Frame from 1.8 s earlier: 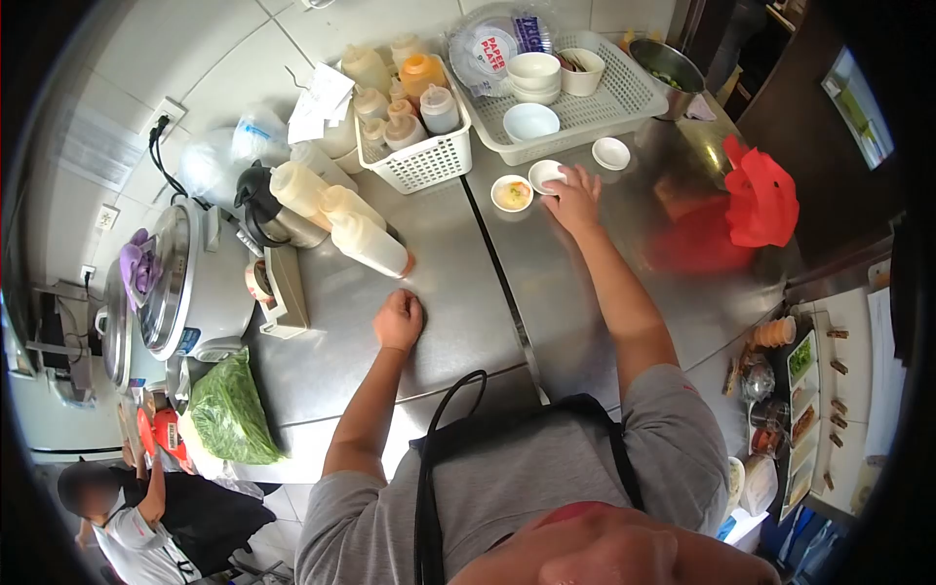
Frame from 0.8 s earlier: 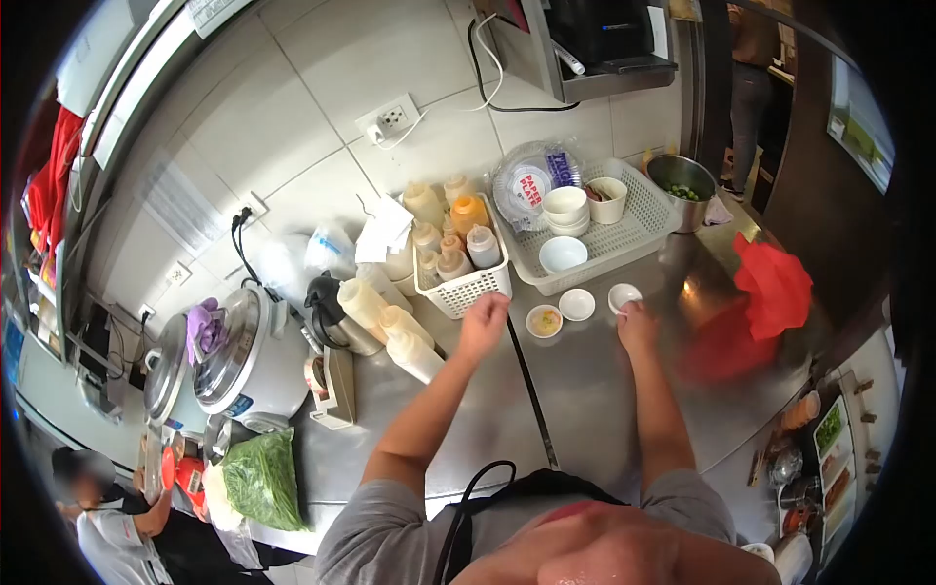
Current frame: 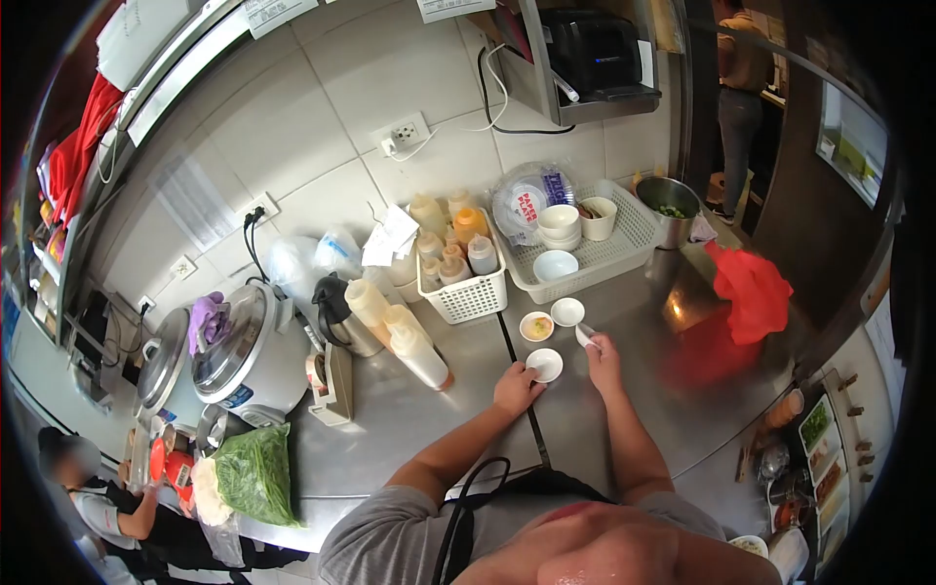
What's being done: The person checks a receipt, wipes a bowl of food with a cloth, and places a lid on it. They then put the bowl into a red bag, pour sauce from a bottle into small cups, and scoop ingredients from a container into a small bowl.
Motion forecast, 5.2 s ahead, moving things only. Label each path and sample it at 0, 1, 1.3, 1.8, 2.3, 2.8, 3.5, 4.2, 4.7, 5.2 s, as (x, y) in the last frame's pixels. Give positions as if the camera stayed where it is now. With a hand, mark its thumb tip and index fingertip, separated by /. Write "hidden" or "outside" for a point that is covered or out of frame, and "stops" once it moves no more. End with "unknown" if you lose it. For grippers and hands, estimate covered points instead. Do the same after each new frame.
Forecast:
white squeeze bottle with red sauce: (421, 360) (421, 360) (415, 357) (359, 350) stops
large squeeze bottle of brown sauce: (461, 203) (461, 203) (461, 203) (461, 203) (461, 203) (454, 199) (597, 308) (605, 306) (625, 318) (631, 302)
left hand: (540, 386)/(536, 376) (523, 362)/(514, 347) (459, 370)/(451, 360) (402, 361)/(403, 364) (453, 201)/(438, 199) (461, 197)/(440, 188) (553, 344)/(539, 297) (504, 366)/(501, 355) stops
right hand: (587, 347)/(590, 343) (573, 360)/(583, 343) (573, 359)/(584, 342) (573, 359)/(581, 342) (574, 355)/(588, 336) (577, 351)/(588, 334) (631, 296)/(606, 288) (588, 310)/(611, 297) (617, 314)/(639, 309) (612, 307)/(640, 293)

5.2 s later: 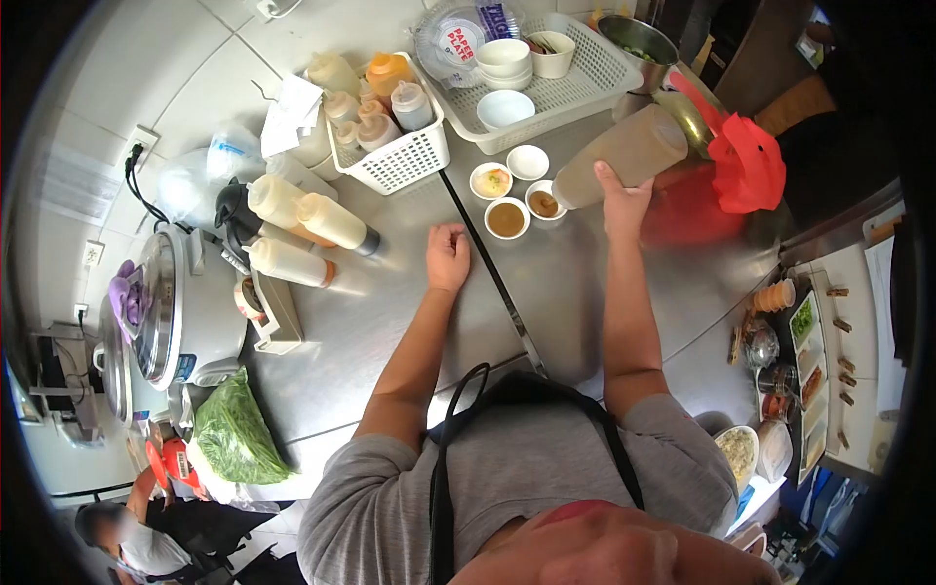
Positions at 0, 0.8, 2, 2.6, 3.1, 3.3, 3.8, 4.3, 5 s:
small white sauce cup: (528, 162) (528, 162) (528, 162) (528, 162) (528, 162) (528, 162) (528, 162) (522, 159) (515, 305)
large squeeze bottle of brown sauce: (620, 156) (523, 118) (375, 50) stops
left hand: (459, 237)/(460, 231) (459, 126)/(432, 110) (388, 88)/(374, 81) (446, 355)/(431, 336) (447, 355)/(436, 338) (441, 358)/(432, 345) (432, 362)/(426, 352) (441, 360)/(434, 345) (491, 300)/(540, 301)
right hand: (599, 164)/(632, 147) (560, 170)/(552, 149) (595, 246)/(600, 233) (597, 247)/(601, 236) (599, 269)/(603, 256) (592, 270)/(595, 256) (586, 271)/(591, 243) (526, 177)/(524, 171) (535, 356)/(538, 349)

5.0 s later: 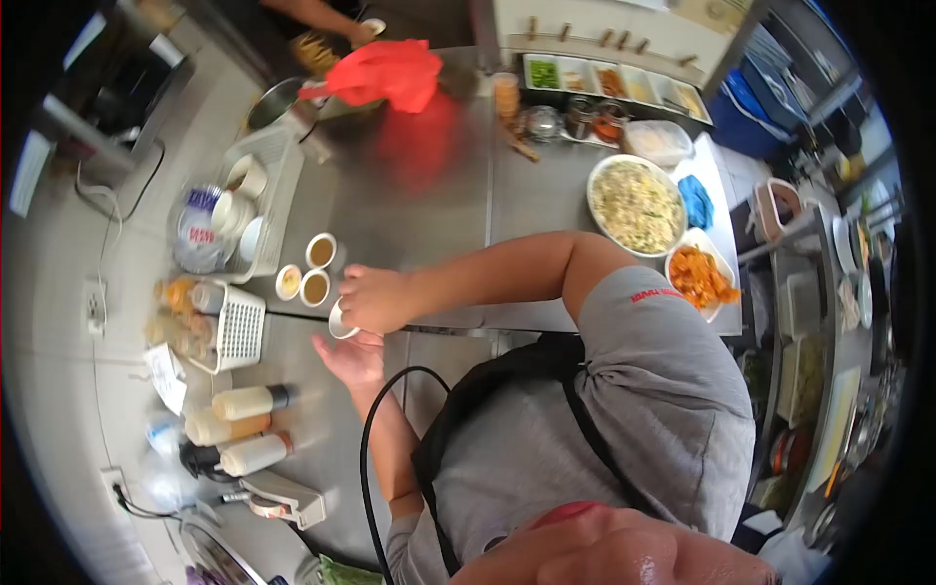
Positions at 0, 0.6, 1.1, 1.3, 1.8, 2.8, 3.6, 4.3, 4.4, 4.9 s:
small white sauce cup: (344, 319) (514, 220) (533, 178) (550, 143) (628, 76) (609, 76) (626, 72) (443, 100) (410, 117) (308, 211)
metal spoon: hidden (685, 113) (684, 113) (676, 102) (653, 72) (650, 95) (644, 75) hidden hidden hidden
left hand: (316, 330)/(341, 299) (495, 203)/(532, 195) (518, 154)/(546, 157) (535, 117)/(563, 121) (617, 55)/(630, 62) (592, 59)/(608, 63) (604, 55)/(628, 59) (421, 99)/(435, 97) (387, 119)/(399, 117) (301, 212)/(301, 215)
right hand: (369, 324)/(366, 319) (662, 97)/(658, 99) (658, 101)/(655, 104) (662, 106)/(664, 111) (683, 79)/(680, 77) (667, 95)/(665, 97) (670, 81)/(665, 75) (653, 103)/(654, 102) (650, 102)/(651, 101) (646, 99)/(649, 101)

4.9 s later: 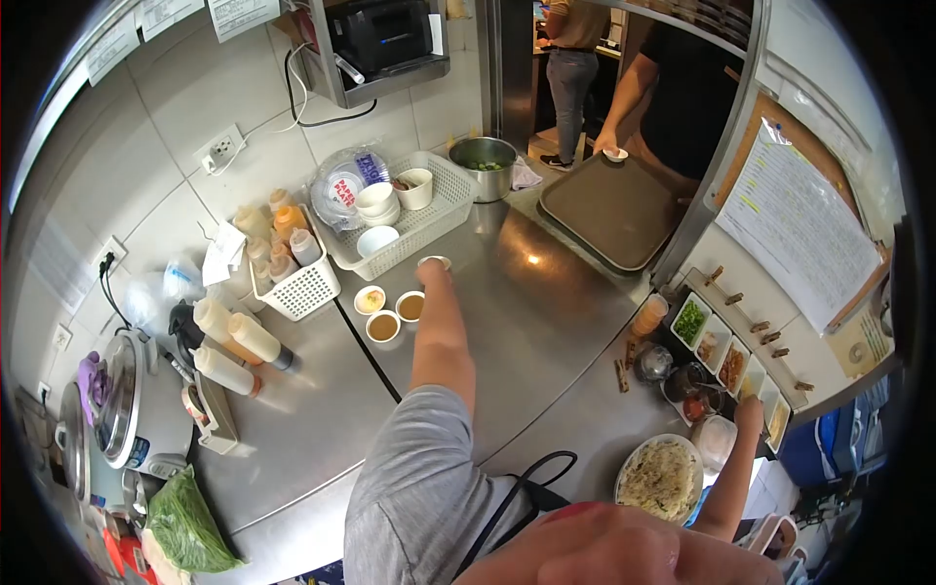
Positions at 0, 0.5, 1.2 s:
left hand: (429, 261)/(427, 261) (461, 238)/(449, 241) (625, 479)/(624, 477)
right hand: (746, 403)/(747, 405) (754, 418)/(763, 412) (707, 579)/(710, 576)

